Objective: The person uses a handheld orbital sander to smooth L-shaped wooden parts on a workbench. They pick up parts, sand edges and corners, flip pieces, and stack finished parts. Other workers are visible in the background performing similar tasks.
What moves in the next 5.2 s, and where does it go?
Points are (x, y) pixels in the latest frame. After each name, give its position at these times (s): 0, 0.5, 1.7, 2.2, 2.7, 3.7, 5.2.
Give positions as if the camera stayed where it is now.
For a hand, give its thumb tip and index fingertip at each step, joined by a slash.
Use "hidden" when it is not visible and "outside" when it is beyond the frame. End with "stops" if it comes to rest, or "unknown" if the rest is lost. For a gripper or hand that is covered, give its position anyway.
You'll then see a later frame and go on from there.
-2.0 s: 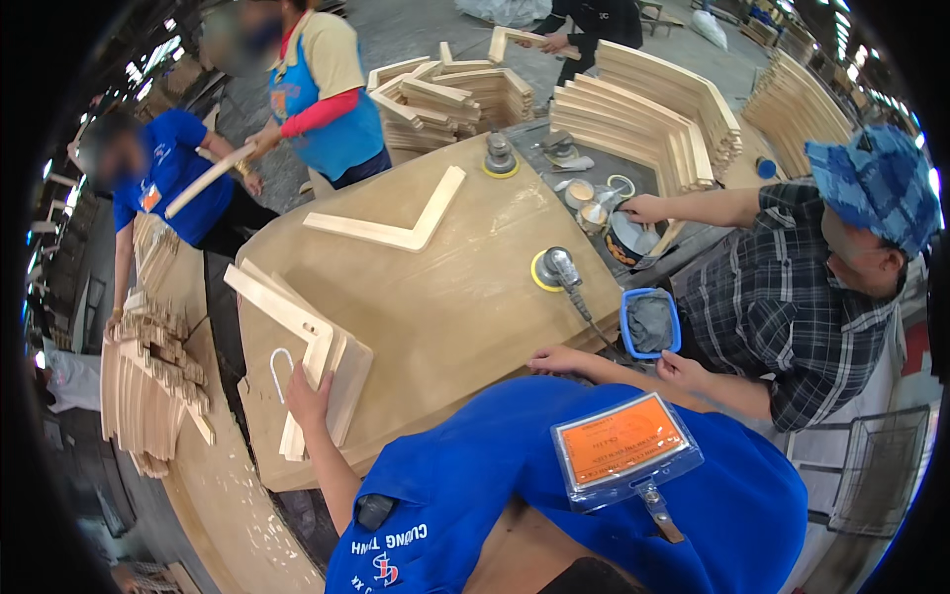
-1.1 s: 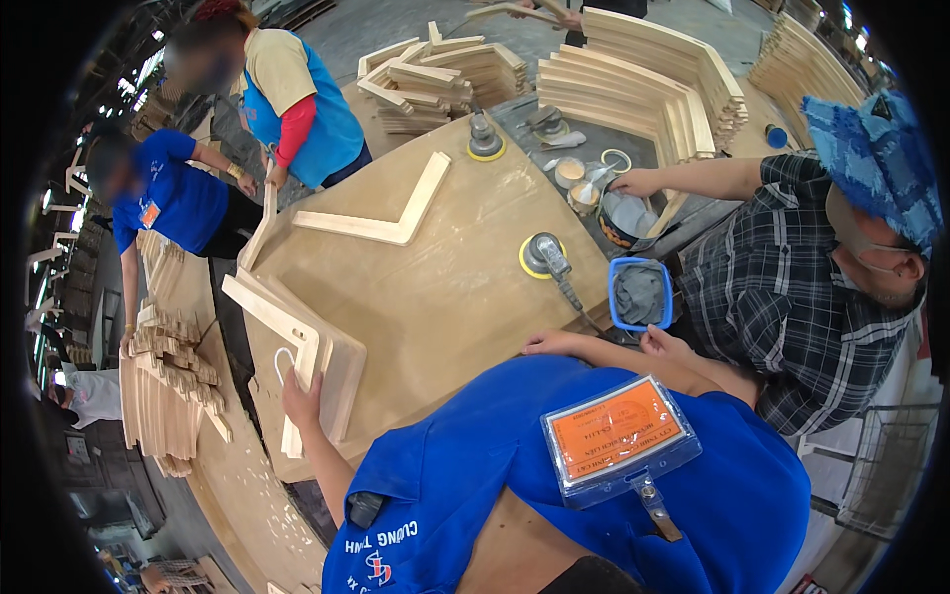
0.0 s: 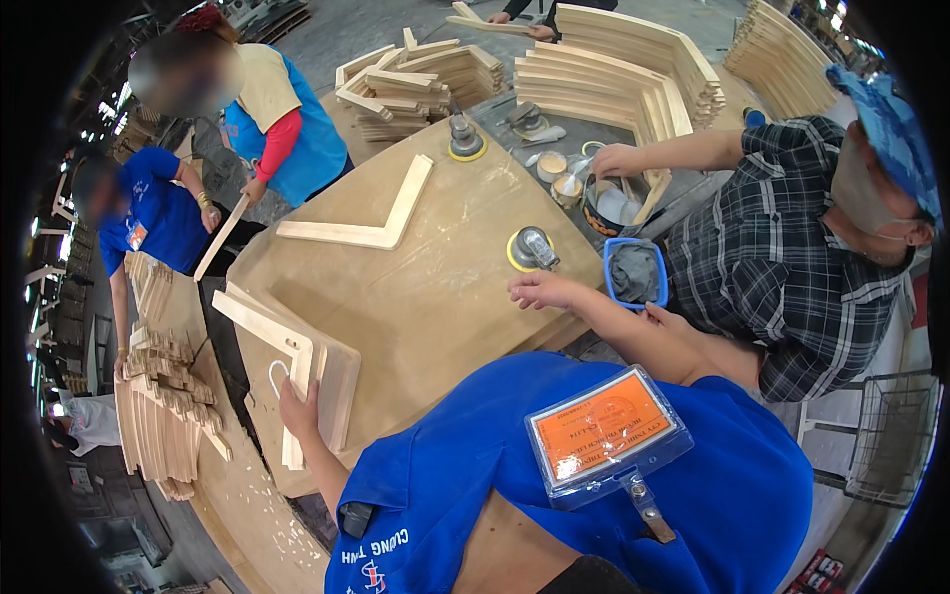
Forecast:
right hand: (511, 291)/(509, 291) (509, 321)/(506, 323) (501, 337)/(501, 338) (513, 322)/(513, 327) (515, 326)/(517, 332) (541, 288)/(539, 292) (490, 338)/(497, 326)

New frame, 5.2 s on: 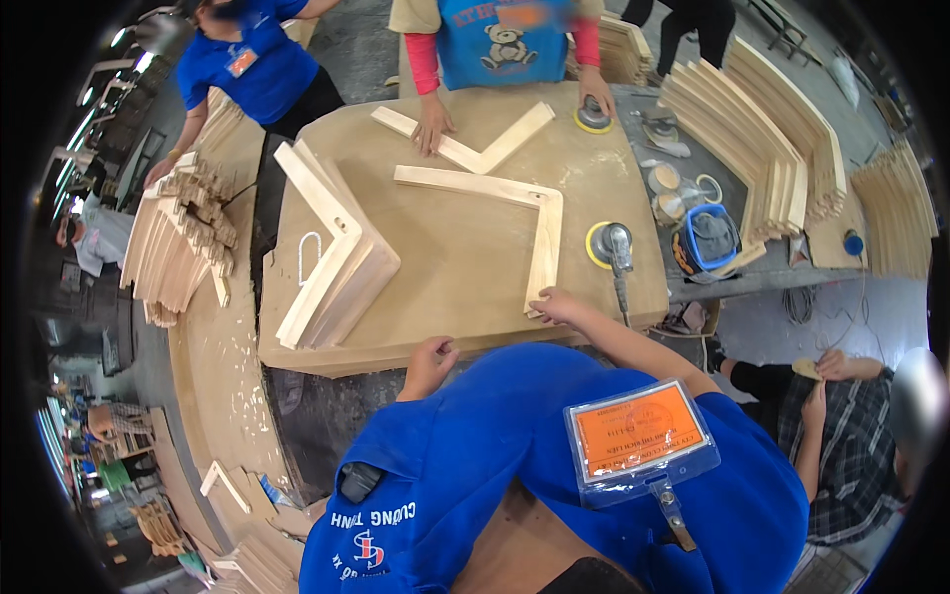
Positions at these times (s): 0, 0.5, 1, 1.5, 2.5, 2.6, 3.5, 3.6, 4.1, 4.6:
L-shaped wooden part: (531, 196) (531, 196) (531, 196) (531, 196) (531, 196) (531, 196) (531, 196) (531, 196) (333, 213) (334, 217)
left hand: (457, 351)/(450, 340) (466, 353)/(458, 343) (467, 353)/(459, 340) (461, 361)/(455, 349) (470, 243)/(465, 230) (481, 252)/(460, 236) (326, 268)/(300, 239) (316, 276)/(297, 245) (331, 282)/(302, 254) (336, 272)/(305, 248)
right hand: (528, 304)/(539, 295) (534, 309)/(536, 314) (535, 315)/(536, 320) (539, 296)/(536, 302) (524, 297)/(506, 252) (521, 303)/(501, 259) (490, 314)/(476, 267) (515, 302)/(507, 270) (518, 307)/(519, 290) (602, 282)/(603, 268)

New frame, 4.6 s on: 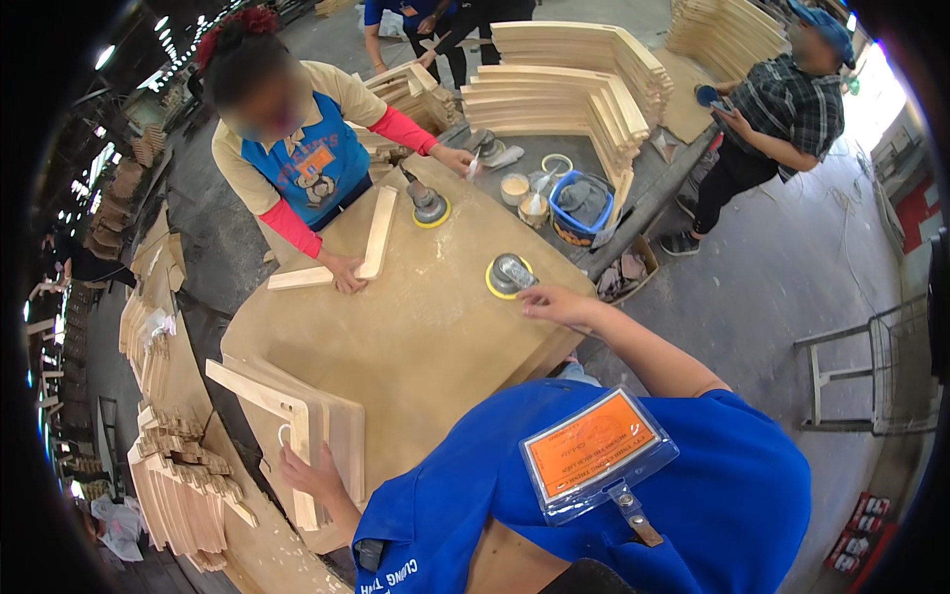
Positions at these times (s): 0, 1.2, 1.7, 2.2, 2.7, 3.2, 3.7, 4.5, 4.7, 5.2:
L-shaped wooden part: (606, 80) (612, 64) (600, 42) (442, 148) (450, 326) (468, 341) (455, 357) (264, 411) (267, 421) (282, 420)
left hand: (320, 448)/(284, 444) (488, 373)/(470, 360) (435, 326)/(416, 302) (402, 330)/(369, 311) (362, 362)/(333, 358) (315, 335)/(333, 300) (287, 386)/(308, 331) (278, 392)/(260, 414) (281, 404)/(265, 422) (293, 402)/(275, 405)
right hand: (522, 312)/(517, 301) (617, 119)/(640, 88) (657, 155)/(682, 100) (586, 216)/(570, 136) (539, 224)/(517, 210) (517, 184)/(497, 175) (491, 220)/(481, 174) (486, 345)/(464, 324) (504, 327)/(489, 312) (568, 156)/(568, 146)

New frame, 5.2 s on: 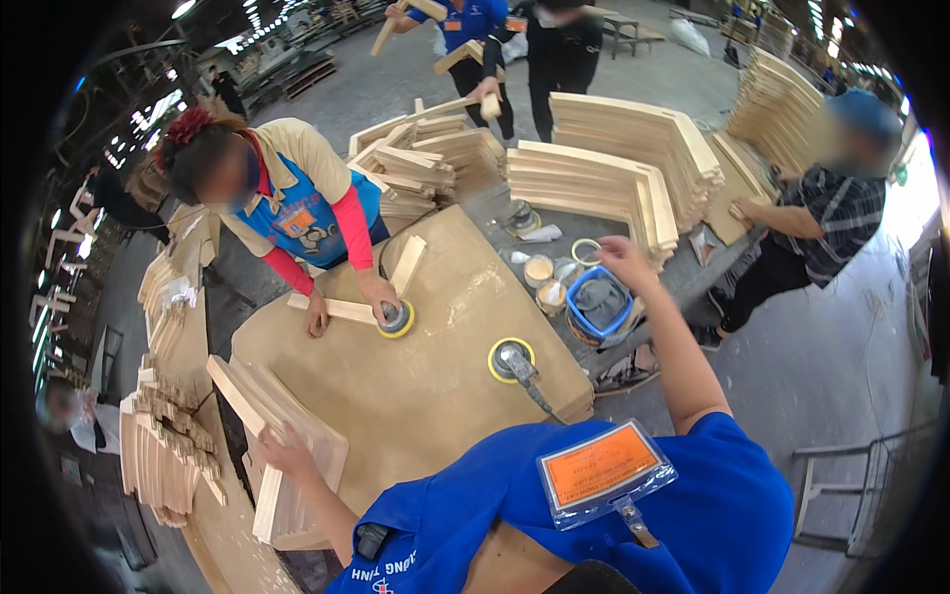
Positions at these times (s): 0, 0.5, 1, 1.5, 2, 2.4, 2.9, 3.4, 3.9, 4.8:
L-shaped wooden part: (644, 169) (644, 174) (644, 175) (619, 163) (439, 198) (379, 281) (377, 288) (358, 276) (397, 379) (479, 379)
left hand: (283, 426)/(266, 424) (347, 437)/(331, 430) (401, 438)/(388, 431) (408, 425)/(398, 415) (290, 394)/(312, 379) (372, 413)/(343, 392) (369, 425)/(339, 413) (376, 425)/(348, 415) (370, 420)/(346, 410) (332, 406)/(323, 397)
right hand: (595, 253)/(598, 241) (646, 234)/(671, 228) (650, 226)/(666, 224) (649, 242)/(670, 225) (576, 311)/(585, 257) (551, 350)/(542, 293) (550, 350)/(537, 291) (542, 332)/(558, 263) (545, 316)/(550, 255) (493, 342)/(487, 301)

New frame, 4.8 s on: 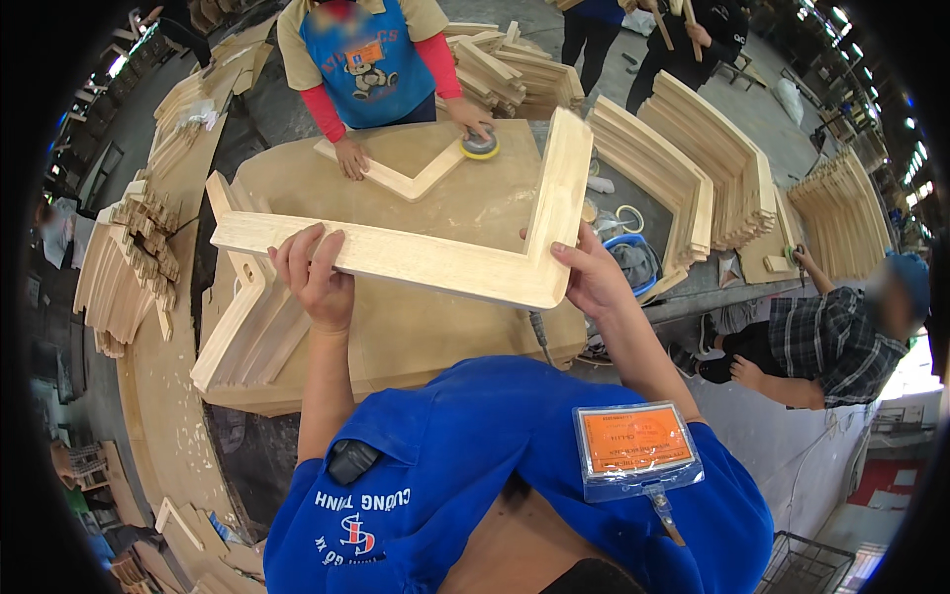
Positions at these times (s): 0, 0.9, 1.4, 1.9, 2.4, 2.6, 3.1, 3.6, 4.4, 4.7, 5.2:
L-shaped wooden part: (520, 276) (480, 308) (471, 342) (482, 330) (482, 325) (481, 322) (414, 327) (463, 312) (463, 312) (458, 326) (501, 328)
orbital sander with yellow pad: hidden (521, 282) (541, 280) (513, 325) (529, 236) (531, 266) (473, 340) (374, 329) (425, 341) (497, 345) (525, 274)
left hand: (344, 248)/(341, 233) (397, 381)/(370, 359) (401, 390)/(382, 367) (424, 354)/(413, 325) unknown
right hand: (551, 246)/(551, 208) (520, 292)/(536, 252) (542, 289)/(556, 257) (525, 338)/(506, 311) (538, 239)/(534, 209) (541, 276)/(534, 245) (493, 350)/(462, 336) (385, 331)/(359, 321) (434, 352)/(405, 337) (511, 358)/(486, 337) (536, 280)/(523, 252)

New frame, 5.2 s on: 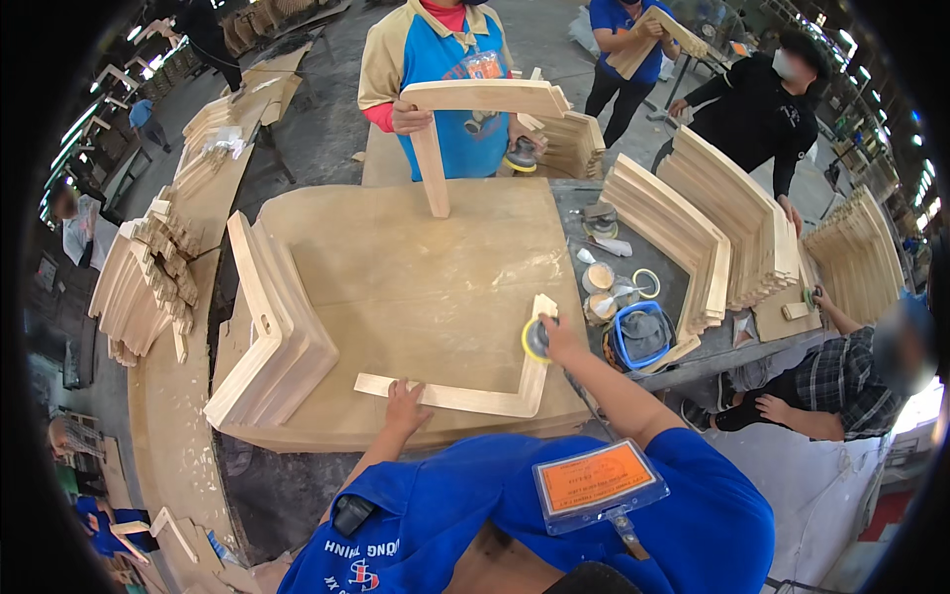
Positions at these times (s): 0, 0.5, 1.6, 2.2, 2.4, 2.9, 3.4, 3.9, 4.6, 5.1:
L-shaped wooden part: (512, 404) (499, 408) (372, 317) (438, 239) (425, 221) (254, 301) (269, 306) stops
L-shaped wooden part: (717, 239) (717, 239) (717, 239) (717, 239) (717, 239) (717, 239) (717, 239) (717, 239) (719, 239) (659, 192)
orbital sander with yellow pad: (540, 339) (547, 369) (558, 340) stops
left hand: (430, 414)/(422, 385) (463, 407)/(465, 386) (373, 392)/(382, 384) (390, 378)/(353, 341) (443, 393)/(397, 337) (256, 391)/(232, 359) (226, 393)/(215, 362) (246, 364)/(233, 351) (311, 382)/(303, 368) (402, 335)/(389, 286)
right hand: (551, 344)/(540, 316) (556, 380)/(551, 344) (563, 289)/(585, 254) (478, 286)/(460, 268) (451, 268)/(435, 247) (465, 335)/(456, 321) (491, 348)/(487, 336) (683, 287)/(692, 287) (698, 285)/(721, 290) (683, 310)/(707, 286)

